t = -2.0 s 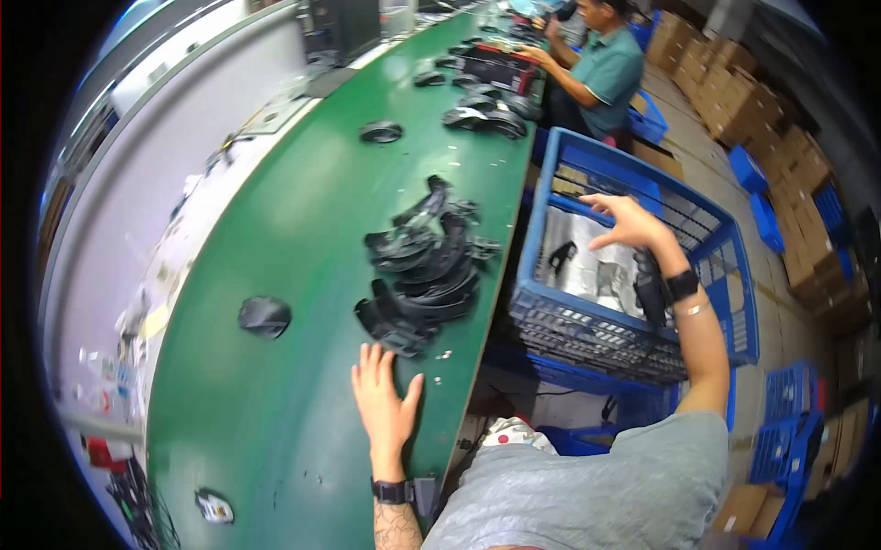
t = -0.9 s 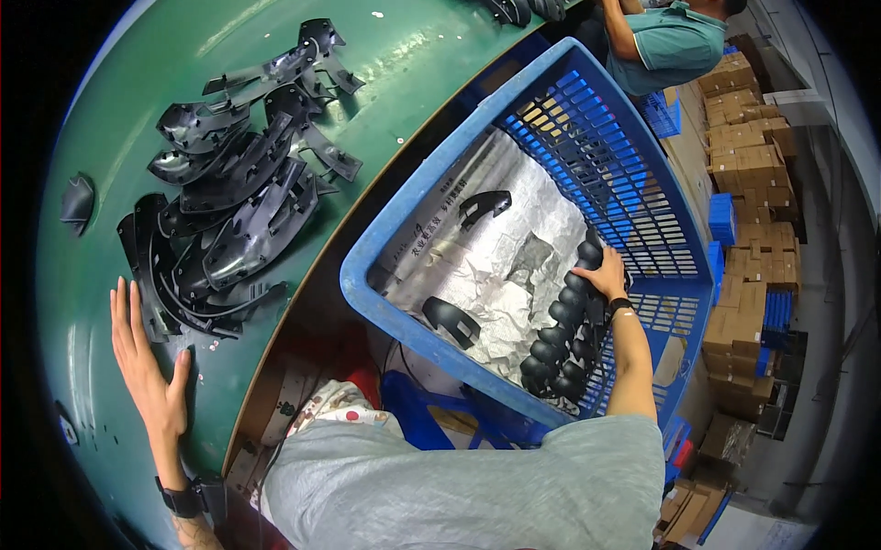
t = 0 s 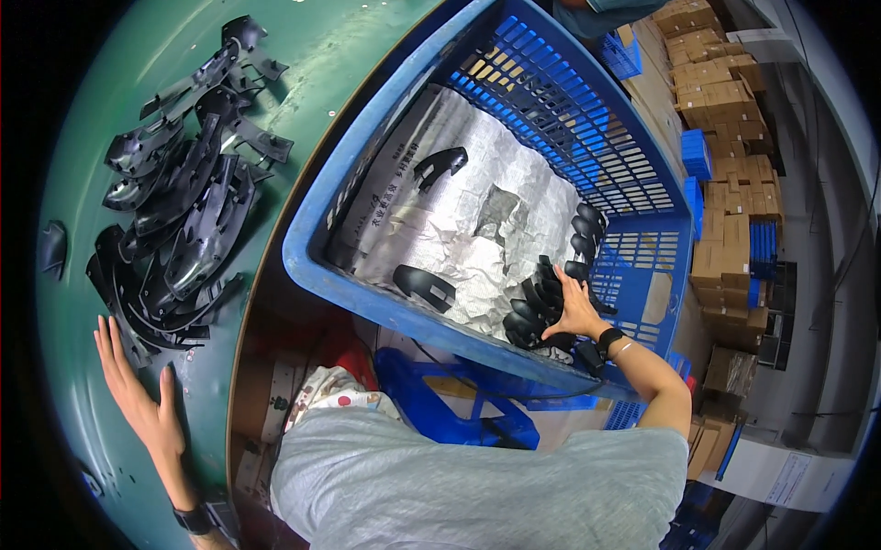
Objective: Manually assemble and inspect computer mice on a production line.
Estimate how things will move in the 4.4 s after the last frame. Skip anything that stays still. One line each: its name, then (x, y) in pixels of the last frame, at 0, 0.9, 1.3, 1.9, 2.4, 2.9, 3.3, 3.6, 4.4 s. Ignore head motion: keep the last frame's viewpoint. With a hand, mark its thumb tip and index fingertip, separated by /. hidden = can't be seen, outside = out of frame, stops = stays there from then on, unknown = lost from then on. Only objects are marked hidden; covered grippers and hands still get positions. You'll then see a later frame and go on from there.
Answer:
stack of black mouse covers: (544, 291) (543, 289) (538, 289) (578, 258) (603, 40) (255, 240) (209, 315) (271, 283) (268, 262)
black mouse top cover: hidden hidden hidden hidden (533, 63) (259, 349) (256, 406) (320, 396) hidden
right hand: (543, 338)/(559, 266) (535, 323)/(547, 265) (535, 314)/(548, 261) (577, 284)/(587, 239) (582, 76)/(624, 20) (277, 265)/(165, 260) (246, 358)/(134, 375) (325, 357)/(215, 347) (322, 392)/(217, 360)

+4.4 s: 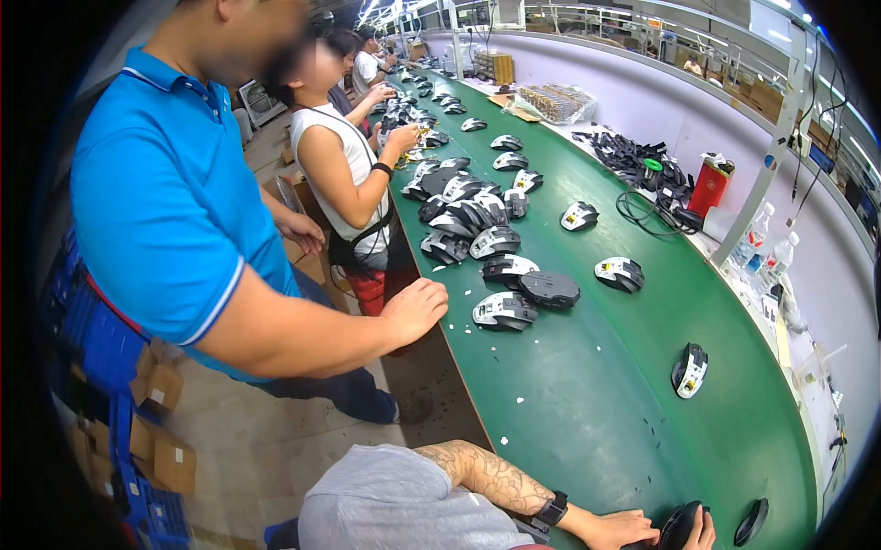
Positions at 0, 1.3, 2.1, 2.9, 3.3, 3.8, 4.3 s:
black mouse top cover: hidden (679, 461) (679, 498) (682, 492) (700, 472) (717, 464) (733, 458)
left hand: outside/(651, 546) (678, 479)/(674, 445) (665, 511)/(683, 487) (678, 470)/(673, 484) (684, 431)/(684, 450) (727, 382)/(724, 332) (732, 405)/(737, 355)
right hand: (654, 545)/(700, 510) (678, 488)/(707, 475) (666, 498)/(699, 479) (668, 495)/(700, 479) (684, 477)/(705, 463) (703, 466)/(721, 457) (714, 463)/(752, 452)

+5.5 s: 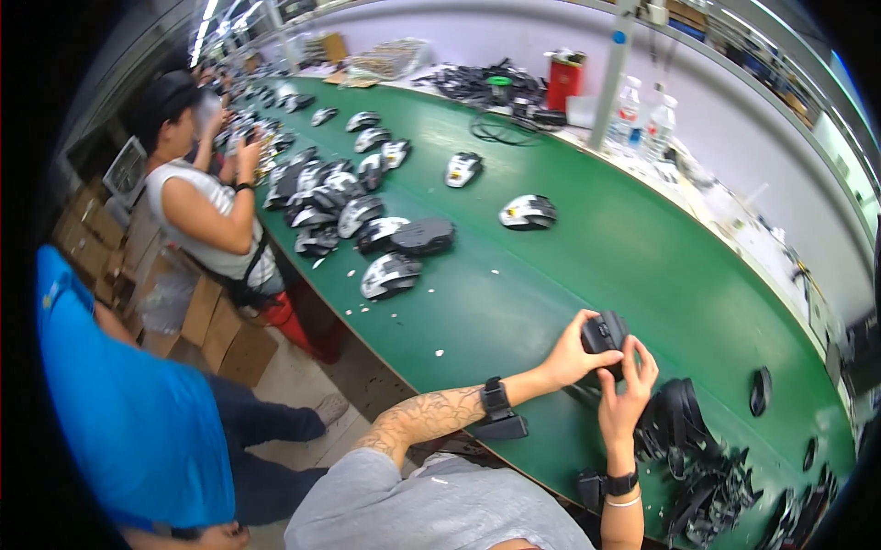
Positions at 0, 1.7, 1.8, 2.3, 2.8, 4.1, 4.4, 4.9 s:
computer mouse body: (604, 338) (643, 311) (646, 298) (640, 262) (655, 273) stops
black mouse top cover: (608, 337) (649, 311) (651, 298) (642, 262) (655, 273) stops
black mouse top cover: hidden hidden hidden hidden (674, 410) (672, 351) (646, 343) (598, 387)
left hand: (619, 355)/(604, 321) (642, 302)/(637, 293) (648, 286)/(642, 280) (637, 253)/(626, 229) (629, 256)/(630, 245) (644, 332)/(645, 341) (601, 348)/(607, 347) (582, 389)/(571, 385)
right hand: (602, 371)/(632, 337) (665, 343)/(662, 328) (664, 347)/(670, 330) (630, 365)/(650, 345) (639, 352)/(655, 332) (620, 406)/(630, 398) (614, 375)/(641, 345) (573, 399)/(615, 367)

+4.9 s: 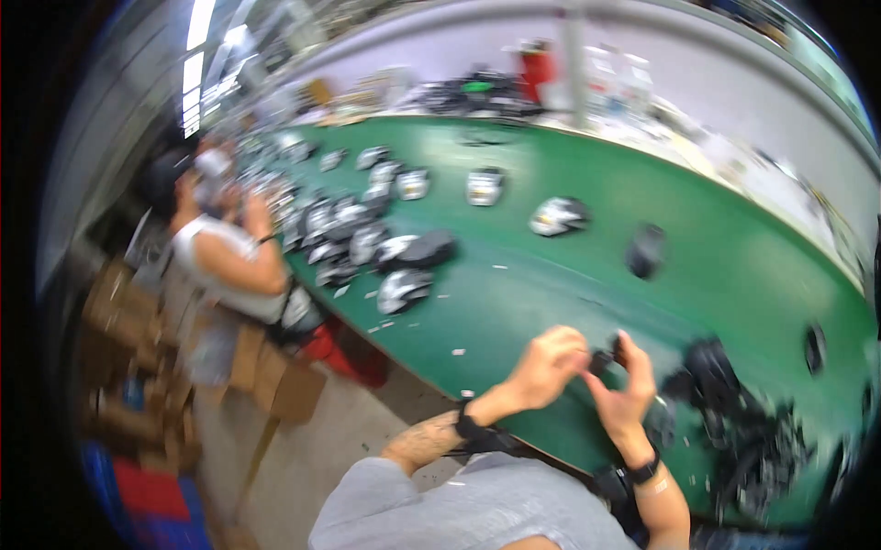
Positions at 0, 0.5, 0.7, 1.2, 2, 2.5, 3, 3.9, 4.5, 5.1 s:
computer mouse body: (559, 216) (559, 216) (559, 216) (604, 203) (626, 279) (644, 290) (644, 288) (584, 196) (614, 254) (607, 254)
black mouse top cover: (607, 357) (601, 377) (643, 337) (677, 314) (655, 303) (653, 289) (653, 284) (631, 264) (620, 253) (610, 253)
left hand: (591, 361)/(585, 360) (601, 353)/(598, 372) (631, 311)/(625, 329) (606, 225)/(584, 193) (613, 265)/(625, 262) (627, 286)/(634, 275) (644, 303)/(635, 277) (558, 188)/(573, 190) (586, 227)/(603, 230) (639, 240)/(621, 218)
right hand: (590, 375)/(626, 337) (598, 383)/(617, 359) (627, 353)/(660, 322) (655, 330)/(670, 310) (629, 330)/(669, 297) (636, 322)/(670, 297) (634, 314)/(662, 283) (583, 189)/(596, 202) (616, 266)/(617, 267) (654, 387)/(683, 353)

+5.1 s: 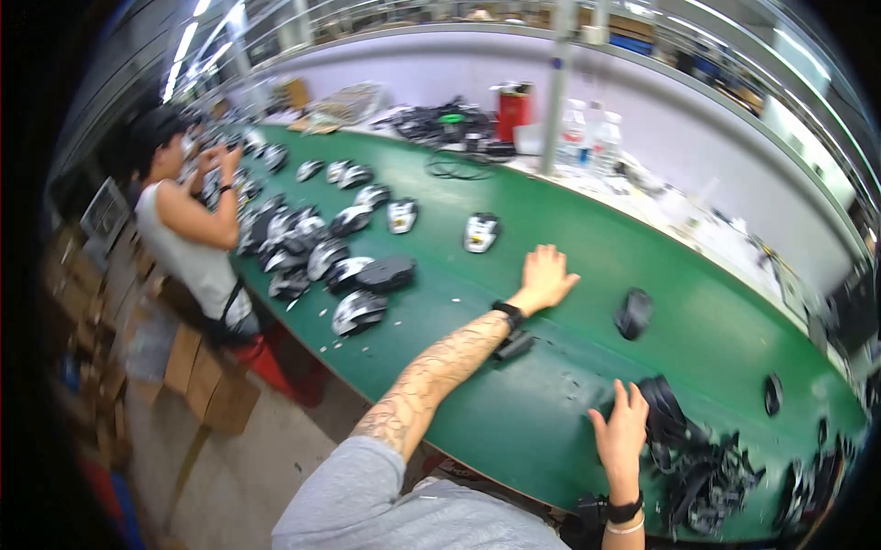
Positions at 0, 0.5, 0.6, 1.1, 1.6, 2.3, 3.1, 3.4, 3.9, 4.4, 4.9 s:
computer mouse body: (558, 294) (536, 292) stops
computer mouse body: (480, 231) (480, 231) (480, 231) (480, 231) (480, 231) (491, 230) (551, 340) (564, 359) (563, 370) (549, 367) (584, 317)
black mouse top cover: (559, 294) (536, 292) stops
black mouse top cover: hidden (590, 434) (588, 428) (548, 388) (576, 361) (595, 358) (582, 371) (555, 356) (557, 368) (543, 364) (592, 308)
left hand: (575, 280)/(558, 259) (600, 374)/(603, 321) (599, 410)/(611, 364) (582, 384)/(587, 377) (578, 362)/(582, 374) (509, 238)/(474, 218) (550, 330)/(559, 323) (552, 332)/(569, 340) (567, 357)/(569, 351) (573, 375)/(560, 338) (581, 347)/(573, 313)
right hand: (595, 417)/(622, 384) (600, 429)/(606, 392) (602, 413)/(613, 380) (584, 413)/(616, 367) (585, 388)/(607, 357) (589, 384)/(601, 361) (581, 398)/(617, 366) (565, 395)/(596, 362) (567, 398)/(597, 364) (573, 389)/(597, 355) (591, 365)/(594, 357)

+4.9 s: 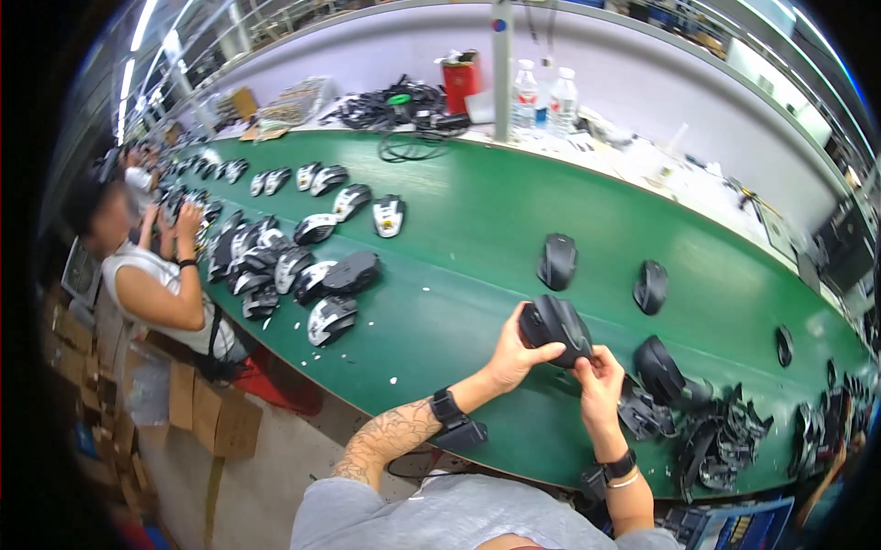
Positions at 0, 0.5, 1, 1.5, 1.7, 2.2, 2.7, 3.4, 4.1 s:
computer mouse body: (555, 330) (589, 324) (544, 208) (580, 232) stops
black mouse top cover: (560, 327) (600, 322) (549, 208) (580, 232) stops
black mouse top cover: (637, 412) (637, 412) (637, 412) (587, 367) (595, 370) (593, 350) (577, 362) (545, 334) (576, 340)
black mouse top cover: hidden hidden hidden hidden hidden hidden (623, 371) (630, 366) (648, 394)
left hand: (562, 346)/(550, 309) (551, 311)/(553, 300) (522, 230)/(519, 192) (544, 245)/(532, 202) (578, 329)/(599, 289) (611, 368)/(625, 337) (597, 371)/(601, 347) (550, 339)/(549, 316) (571, 346)/(573, 340)
right hand: (576, 360)/(579, 350) (572, 355)/(578, 343) (620, 377)/(625, 339) (619, 368)/(618, 364) (624, 370)/(623, 369) (617, 361)/(620, 339) (610, 390)/(619, 342) (605, 380)/(628, 331) (584, 363)/(617, 318)

